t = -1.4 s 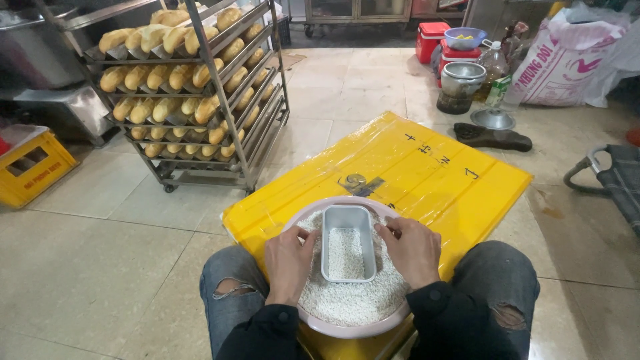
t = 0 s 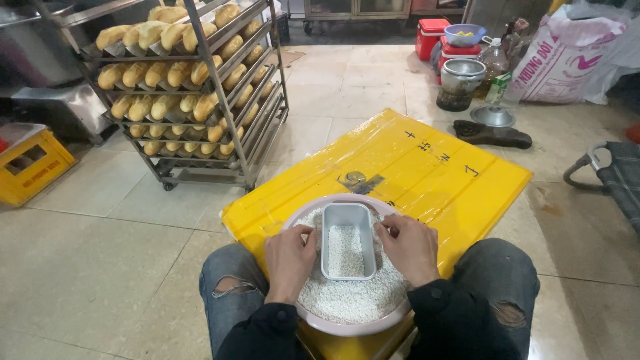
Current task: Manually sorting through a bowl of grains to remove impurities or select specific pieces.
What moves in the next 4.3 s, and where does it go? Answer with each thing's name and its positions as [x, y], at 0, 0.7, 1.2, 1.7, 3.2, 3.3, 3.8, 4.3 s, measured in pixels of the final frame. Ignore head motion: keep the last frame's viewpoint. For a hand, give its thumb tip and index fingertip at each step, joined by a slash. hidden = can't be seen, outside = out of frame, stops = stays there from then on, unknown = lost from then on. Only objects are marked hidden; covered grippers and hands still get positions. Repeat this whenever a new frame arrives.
pinch of white grains: hidden hidden [318, 233] [337, 231] hidden hidden hidden hidden
pinch of white grains: hidden hidden [377, 229] [355, 231] hidden hidden hidden hidden
left hand: [314, 234]/[309, 233] [314, 236]/[309, 236] [316, 232]/[306, 239] [334, 235]/[323, 242] [309, 233]/[306, 240] [312, 235]/[308, 241] [313, 234]/[307, 242] [306, 231]/[307, 232]
right hand: [381, 229]/[386, 228] [378, 235]/[378, 234] [379, 231]/[383, 233] [358, 240]/[358, 235] [380, 228]/[383, 228] stops

